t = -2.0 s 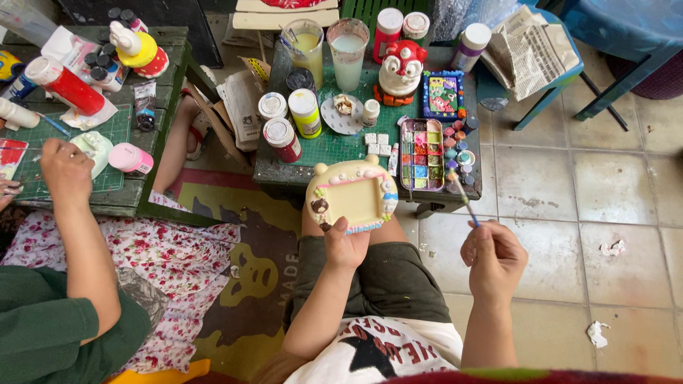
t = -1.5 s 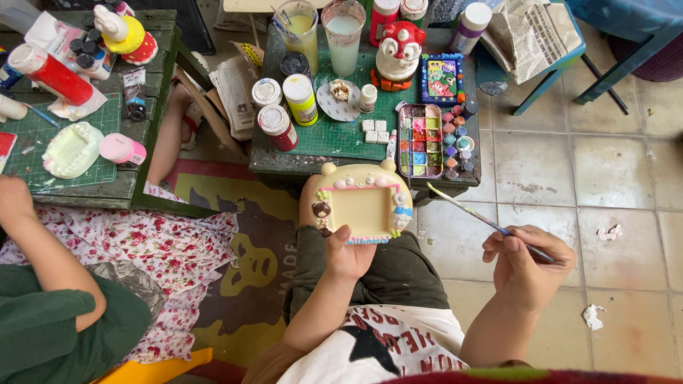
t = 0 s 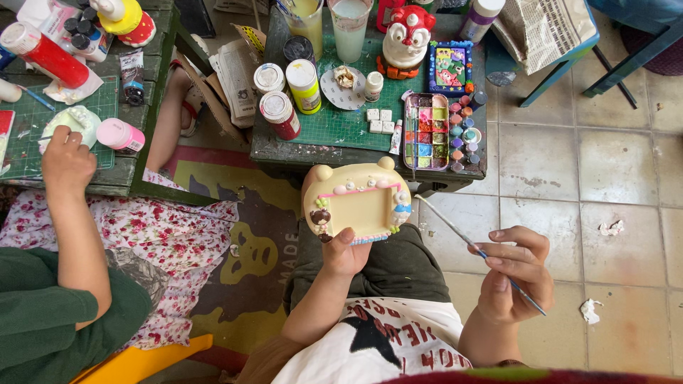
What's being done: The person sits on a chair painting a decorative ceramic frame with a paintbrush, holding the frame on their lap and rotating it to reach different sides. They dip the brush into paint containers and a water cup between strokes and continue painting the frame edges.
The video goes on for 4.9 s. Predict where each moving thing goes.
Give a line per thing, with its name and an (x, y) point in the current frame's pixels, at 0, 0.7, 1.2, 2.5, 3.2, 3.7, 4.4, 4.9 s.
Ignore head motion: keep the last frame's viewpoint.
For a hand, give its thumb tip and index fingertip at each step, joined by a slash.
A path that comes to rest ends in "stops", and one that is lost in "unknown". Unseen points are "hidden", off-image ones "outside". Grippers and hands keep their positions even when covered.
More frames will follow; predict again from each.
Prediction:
cream bear-shaped ceramic frame: (357, 206) (354, 207) (356, 207) (355, 205) (356, 205) (355, 204) (349, 193) (350, 189)
blue-handled paintbrush: (480, 254) (475, 261) (474, 259) (476, 255) (476, 252) (475, 250) (460, 234) (464, 222)
left hand: (350, 229)/(350, 183) (345, 232)/(346, 184) (348, 233)/(350, 185) (345, 228)/(342, 177) (347, 227)/(348, 171) (346, 224)/(351, 179) (340, 211)/(343, 170) (341, 207)/(352, 175)
right hand: (497, 272)/(495, 258) (477, 255)/(477, 255) (469, 250)/(471, 252) (470, 249)/(469, 245) (472, 246)/(469, 242) (469, 244)/(466, 241) (460, 228)/(458, 229) (466, 219)/(466, 219)

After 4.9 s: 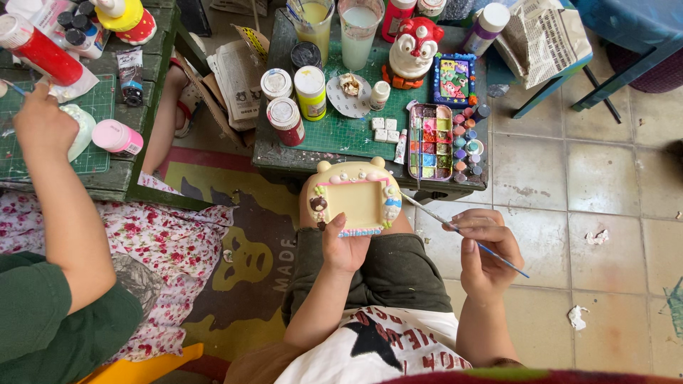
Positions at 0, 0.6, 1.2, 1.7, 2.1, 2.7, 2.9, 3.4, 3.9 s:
cream bear-shaped ceramic frame: (353, 199) (340, 185) (374, 140) (382, 142) (365, 143) (340, 158) (339, 161) (334, 157) (334, 157)
blue-handled paintbrush: (464, 235) (477, 195) (426, 31) (398, 18) (387, 31) (393, 20) (392, 22) (375, 39) (385, 43)
left hand: (341, 215)/(351, 183) (328, 199)/(341, 177) (379, 157)/(373, 135) (382, 162)/(383, 147) (349, 159)/(363, 147) (315, 164)/(313, 154) (316, 162)/(307, 161) (349, 161)/(320, 142) (356, 128)/(357, 114)
right hand: (467, 232)/(467, 232) (487, 200)/(488, 195) (413, 27)/(417, 22) (396, 15)/(404, 16) (399, 13)/(403, 12) (400, 2)/outside (400, 11)/(399, 8) (387, 25)/(386, 24) (394, 39)/(391, 37)

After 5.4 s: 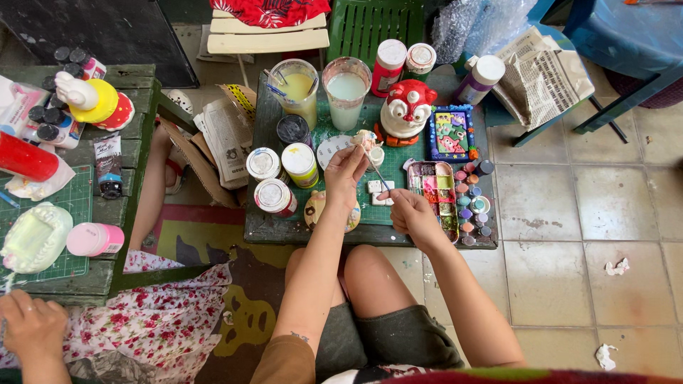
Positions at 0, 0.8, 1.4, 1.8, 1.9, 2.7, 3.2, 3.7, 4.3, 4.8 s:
blue-handled paintbrush: (383, 182) (388, 190) (389, 189) (395, 186) (394, 187) (426, 204) (434, 211) (419, 226) (407, 220) (366, 206)
crumpled paint-stained tissue: (365, 140) (371, 143) (371, 146) (373, 148) (371, 149) (326, 131) (342, 140) (345, 148) stops
left hand: (357, 149)/(355, 146) (362, 154)/(367, 148) (363, 155)/(368, 148) (364, 155)/(367, 149) (362, 154)/(365, 148) (346, 155)/(340, 137) (353, 151)/(350, 141) (391, 210)/(394, 205) (303, 209)/(304, 206) (306, 194)/(310, 194)
right hand: (396, 193)/(383, 199) (403, 199)/(393, 209) (406, 200)/(397, 213) (406, 202)/(406, 195) (404, 203)/(405, 195) (443, 225)/(431, 231) (453, 231)/(439, 242) (457, 248)/(431, 222) (395, 209)/(388, 202) (348, 206)/(357, 200)

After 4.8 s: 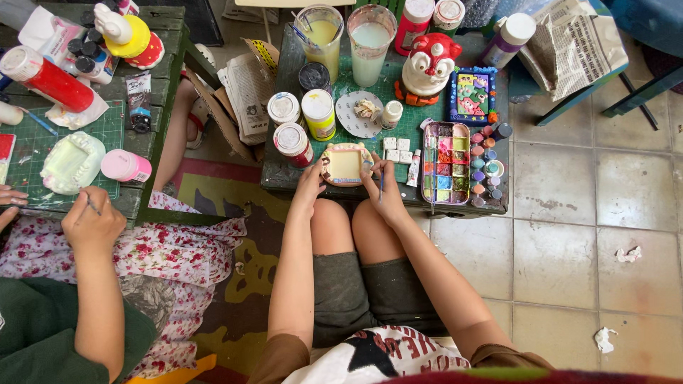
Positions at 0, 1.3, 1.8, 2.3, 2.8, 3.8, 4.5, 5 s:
blue-handled paintbrush: (382, 176) (409, 106) (439, 139) (428, 178) (453, 166) (444, 178) (471, 174) (449, 178)
small white paint bottle: (392, 114) (391, 113) (408, 130) (407, 169) stops
left hand: (323, 161)/(327, 162) (356, 163)/(332, 151) (353, 164)/(326, 145) (348, 165)/(324, 146) (346, 168)/(320, 150) stops
right hand: (364, 174)/(374, 170) (385, 116)/(403, 103) (407, 141)/(432, 128) (405, 177)/(426, 170) (449, 168)/(454, 159) (427, 175)/(427, 171) (472, 171)/(465, 171) (439, 177)/(438, 173)

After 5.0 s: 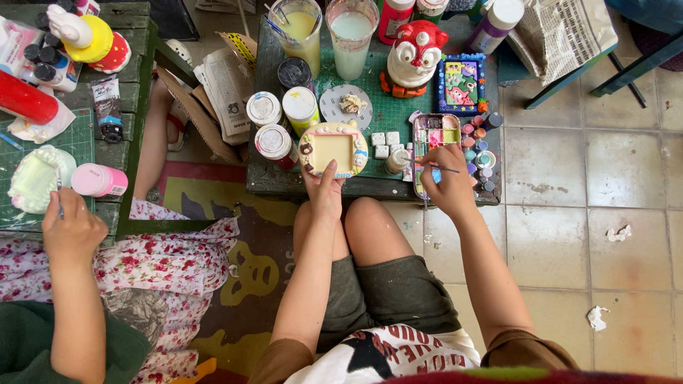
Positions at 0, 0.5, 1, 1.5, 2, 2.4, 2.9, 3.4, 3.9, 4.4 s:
cream bear-shaped ceramic frame: (333, 150) (334, 151) (329, 153) (349, 184) (351, 204) (358, 222) (353, 240) (355, 245) (354, 249) (354, 250)
blue-handled paintbrush: (438, 166) (438, 160) (447, 170) (499, 202) (552, 247) (548, 288) (507, 331) (501, 327) (508, 329) (508, 333)
left hand: (334, 165)/(308, 146) (334, 165)/(308, 146) (320, 171)/(315, 148) (349, 218)/(334, 178) (309, 246)/(324, 182) (300, 253)/(331, 195) (292, 276)/(324, 217) (296, 283)/(329, 222) (294, 290)/(327, 227) (294, 293)/(324, 230)
right hand: (427, 166)/(427, 162) (433, 160)/(432, 159) (483, 171)/(471, 170) (521, 209)/(513, 209) (552, 255)/(547, 251) (553, 294)/(553, 282) (505, 339)/(510, 316) (498, 327)/(500, 308) (504, 335)/(507, 311) (504, 335)/(506, 315)

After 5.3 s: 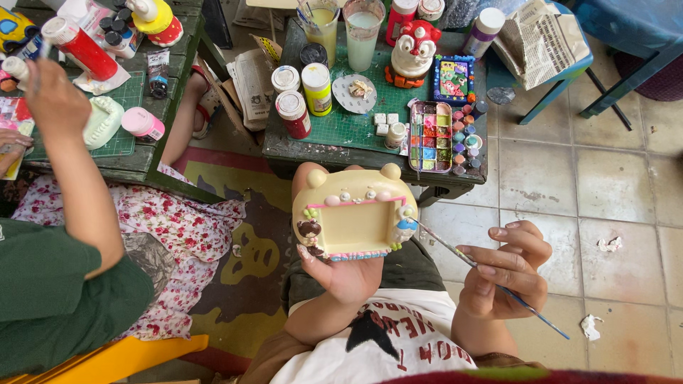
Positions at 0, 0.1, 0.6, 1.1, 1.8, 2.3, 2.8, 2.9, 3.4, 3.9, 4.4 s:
blue-handled paintbrush: (491, 278) (488, 280) (486, 280) (487, 275) (489, 274) (487, 279) (488, 282) (488, 279) (490, 274) (493, 272) (536, 232)
left hand: (300, 252)/(334, 193) (297, 250)/(333, 192) (299, 251)/(333, 190) (300, 252)/(335, 190) (297, 250)/(330, 193) (297, 252)/(332, 188) (295, 248)/(328, 184) (295, 246)/(329, 184) (297, 250)/(332, 190) (299, 250)/(333, 190) (294, 237)/(334, 183)
right hand: (484, 280)/(490, 268) (481, 279)/(487, 269) (482, 278)/(487, 268) (483, 274)/(486, 264) (483, 272)/(486, 264) (478, 267)/(482, 263) (480, 275)/(483, 266) (481, 269)/(483, 263) (484, 268)/(488, 263) (488, 268)/(490, 260) (526, 228)/(529, 226)

